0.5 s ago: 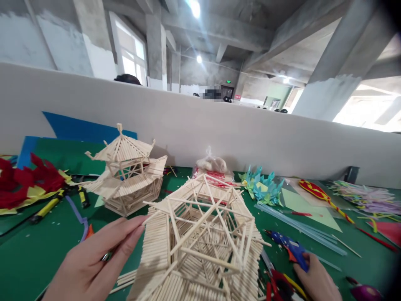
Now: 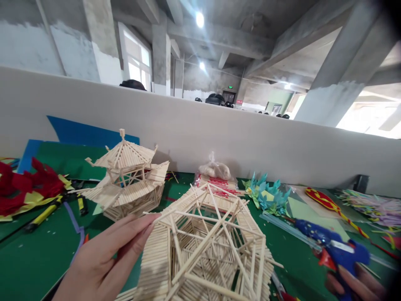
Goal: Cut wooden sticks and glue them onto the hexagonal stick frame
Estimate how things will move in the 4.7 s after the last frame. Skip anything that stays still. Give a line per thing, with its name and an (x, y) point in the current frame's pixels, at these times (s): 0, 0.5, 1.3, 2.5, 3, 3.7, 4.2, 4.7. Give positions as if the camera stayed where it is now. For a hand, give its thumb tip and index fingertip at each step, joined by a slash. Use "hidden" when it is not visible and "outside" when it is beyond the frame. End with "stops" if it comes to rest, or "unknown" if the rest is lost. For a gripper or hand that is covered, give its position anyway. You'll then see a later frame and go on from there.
short wooden stick: (162, 213) (160, 205) (160, 193) (155, 195) (156, 196) stops
left hand: (151, 237)/(158, 217) (151, 223)/(156, 211) (158, 205)/(161, 205) (155, 207)/(157, 204) stops

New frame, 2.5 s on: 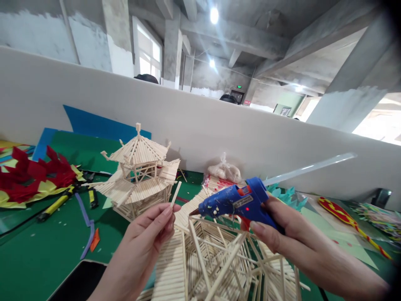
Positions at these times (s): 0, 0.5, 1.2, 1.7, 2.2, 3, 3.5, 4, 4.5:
blue hot glue gun: (241, 203) (240, 202) (240, 202) (238, 201) (245, 204) (249, 204) (250, 206) (257, 208) (260, 209)
left hand: (176, 211)/(176, 206) (177, 212)/(177, 208) (178, 213)/(177, 208) (176, 213)/(175, 208) (178, 214)/(176, 209) (178, 217)/(175, 209) stops
right hand: (253, 224)/(253, 230) (250, 221)/(243, 218) (250, 219)/(248, 222) (251, 222)/(246, 220) (258, 224)/(252, 223) (260, 225)/(260, 231) (260, 225)/(256, 227) (267, 229)/(265, 234) (271, 231)/(266, 232)

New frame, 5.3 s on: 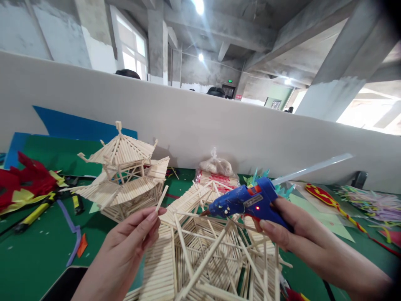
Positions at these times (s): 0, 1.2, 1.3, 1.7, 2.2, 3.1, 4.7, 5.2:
blue hot glue gun: (252, 201) (263, 205) (265, 205) (271, 207) (276, 208) (282, 208) (290, 194) (323, 253)
short wooden stick: (161, 199) (161, 200) (161, 199) (162, 200) (162, 199) (163, 200) (158, 200) (173, 204)
left hand: (163, 222)/(157, 211) (162, 221)/(156, 210) (163, 220)/(156, 210) (164, 220)/(157, 211) (163, 219)/(156, 211) (165, 219)/(156, 209) (154, 220)/(148, 210) unknown
right hand: (261, 224)/(255, 221) (276, 227)/(272, 226) (277, 227)/(273, 228) (285, 229)/(275, 218) (292, 232)/(278, 215) (296, 229)/(283, 216) (304, 207)/(295, 214) (327, 269)/(327, 267)

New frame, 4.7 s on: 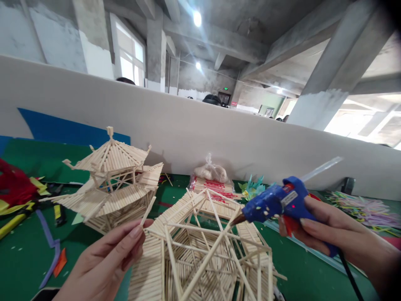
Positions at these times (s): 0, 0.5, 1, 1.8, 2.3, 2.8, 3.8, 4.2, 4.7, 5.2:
blue hot glue gun: (283, 202) (317, 263) (301, 284) stops
short wooden stick: (148, 211) (164, 215) (186, 222) (180, 213) (178, 222) (178, 224) (189, 225) (189, 225) (189, 225) (185, 227)
right hand: (296, 217)/(288, 225) (322, 281)/(322, 279) (308, 256)/(301, 242) (203, 219)/(204, 228) (202, 227)/(210, 237) (198, 226)/(206, 236) (215, 216)/(216, 226) (213, 220)/(214, 229) (213, 224)/(215, 233) (208, 230)/(208, 237)

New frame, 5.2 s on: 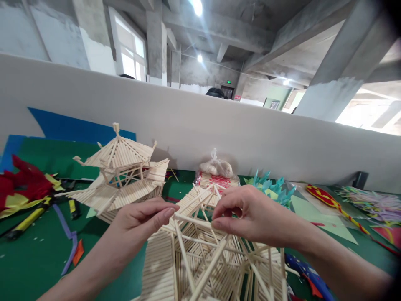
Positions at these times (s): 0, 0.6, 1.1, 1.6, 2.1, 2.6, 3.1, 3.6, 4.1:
left hand: (173, 214)/(178, 215) (169, 213)/(174, 215) (170, 215)/(175, 208) (171, 214)/(174, 213) (171, 215)/(173, 215) (173, 215)/(176, 215) (161, 209)/(171, 208) (173, 215)/(178, 215) (171, 216)/(176, 226)

